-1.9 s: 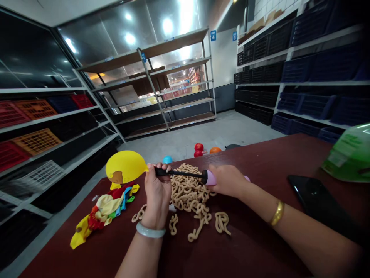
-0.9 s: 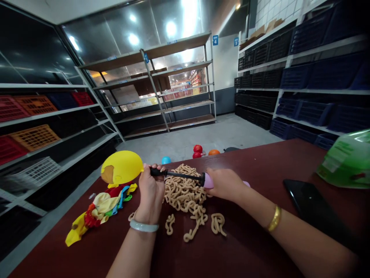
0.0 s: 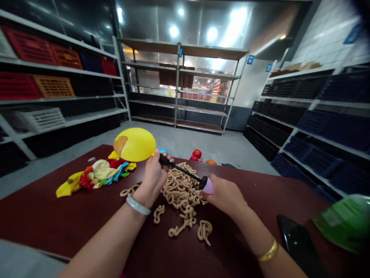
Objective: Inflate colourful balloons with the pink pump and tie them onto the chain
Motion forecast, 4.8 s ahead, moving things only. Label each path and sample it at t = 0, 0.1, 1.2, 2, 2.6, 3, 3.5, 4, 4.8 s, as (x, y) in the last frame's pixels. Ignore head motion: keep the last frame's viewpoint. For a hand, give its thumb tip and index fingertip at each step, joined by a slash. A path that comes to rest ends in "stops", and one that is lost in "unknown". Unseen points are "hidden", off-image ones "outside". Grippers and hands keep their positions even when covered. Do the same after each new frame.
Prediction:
yellow balloon with cartoon print: (135, 144) (134, 144) (133, 150) (144, 146) (158, 154) (153, 143) (135, 147) (156, 153) (152, 152)
left hand: (160, 148)/(162, 154) (158, 148)/(160, 155) (160, 153)/(161, 158) (171, 155)/(171, 161) (183, 164)/(184, 170) (177, 157)/(177, 163) (165, 153)/(166, 159) (186, 164)/(187, 170) (182, 162)/(182, 168)

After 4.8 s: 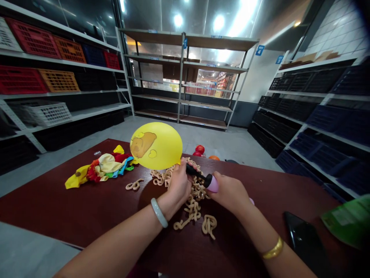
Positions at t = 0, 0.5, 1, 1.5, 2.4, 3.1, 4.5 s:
yellow balloon with cartoon print: (157, 146) (158, 138) (132, 141) (160, 147) (154, 143) (153, 142) (165, 134)
pink and black hand pump: (214, 185) (210, 184) (216, 184) (210, 186) (214, 185) (211, 185) (239, 192)
left hand: (187, 157)/(187, 162) (181, 153)/(182, 158) (167, 147)/(168, 153) (192, 161)/(193, 166) (187, 157)/(188, 162) (180, 155)/(181, 158) (191, 156)/(196, 150)
right hand: (209, 189)/(215, 183) (204, 189)/(210, 183) (210, 189)/(216, 183) (204, 190)/(210, 184) (206, 189)/(213, 184) (206, 188)/(203, 172) (187, 158)/(191, 164)

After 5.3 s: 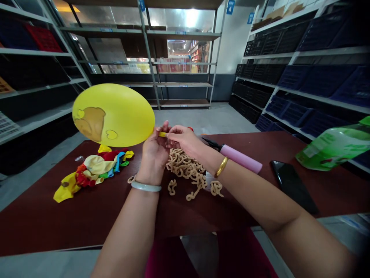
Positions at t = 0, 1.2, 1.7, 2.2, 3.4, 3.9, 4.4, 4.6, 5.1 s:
yellow balloon with cartoon print: (113, 116) (140, 108) (152, 111) (168, 109) (179, 108) (181, 113) (187, 113) (187, 116) (182, 115)
beige chain link: hidden hidden (177, 136) hidden hidden hidden (188, 144) (191, 146) (192, 145)
left hand: (157, 127)/(157, 131) (155, 134)/(153, 138) (167, 131)/(165, 135) (179, 136)/(176, 140) (182, 139)/(177, 141) (179, 133)/(177, 141) (188, 137)/(190, 142) (192, 139)/(194, 143) (193, 143)/(197, 144)
right hand: (167, 135)/(173, 136) (173, 143)/(173, 144) (178, 130)/(178, 131) (180, 136)/(177, 140) (175, 137)/(171, 143) (185, 139)/(185, 143) (192, 140)/(190, 141) (193, 140)/(192, 139) (197, 139)/(196, 141)

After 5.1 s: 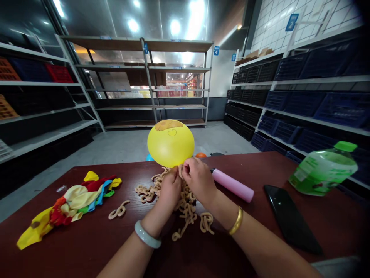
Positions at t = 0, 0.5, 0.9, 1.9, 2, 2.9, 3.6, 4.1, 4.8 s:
yellow balloon with cartoon print: (171, 144) (170, 143) (171, 139) (165, 139) (164, 137) (167, 138) (172, 141) (169, 139) (169, 137)

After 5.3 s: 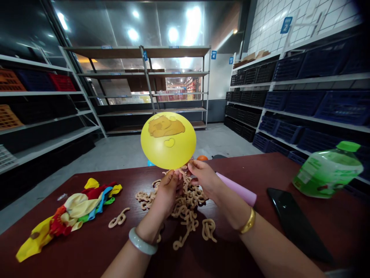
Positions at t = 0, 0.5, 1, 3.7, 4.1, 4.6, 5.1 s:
yellow balloon with cartoon print: (168, 141) (163, 148) (182, 149) hidden hidden hidden hidden
pink and black hand pump: (232, 187) (232, 187) (232, 187) (232, 187) (232, 187) (204, 180) (201, 185)
blue balloon: hidden hidden hidden (176, 171) (167, 168) (154, 167) (162, 168)
left hand: (181, 170)/(178, 181) (188, 174)/(185, 184) (194, 180)/(189, 187) (173, 171)/(178, 173) (166, 167)/(169, 167) (157, 167)/(157, 163) (166, 168)/(166, 164)
right hand: (184, 164)/(185, 169) (188, 166)/(188, 169) (192, 160)/(192, 164) unknown

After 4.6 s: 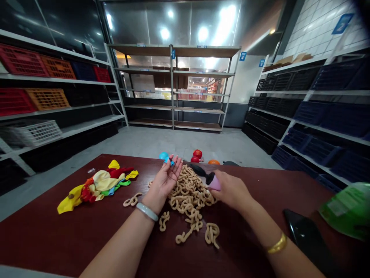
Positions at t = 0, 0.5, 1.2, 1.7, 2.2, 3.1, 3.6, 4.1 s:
blue balloon: (168, 160) (176, 162) (180, 163) (182, 163) (182, 165) (168, 161) (146, 157) (172, 160)
left hand: (171, 161)/(172, 157) (179, 163)/(180, 160) (185, 164)/(189, 163) (193, 168)/(194, 164) (191, 166)/(193, 167) (180, 159)/(179, 162) (167, 156)/(167, 159) (192, 168)/(192, 170)
right hand: (213, 188)/(214, 176) (208, 193)/(212, 184) (207, 194)/(209, 182) (209, 191)/(210, 178) (208, 192)/(210, 180) (201, 197)/(201, 181) (207, 195)/(211, 187) (203, 197)/(207, 185)

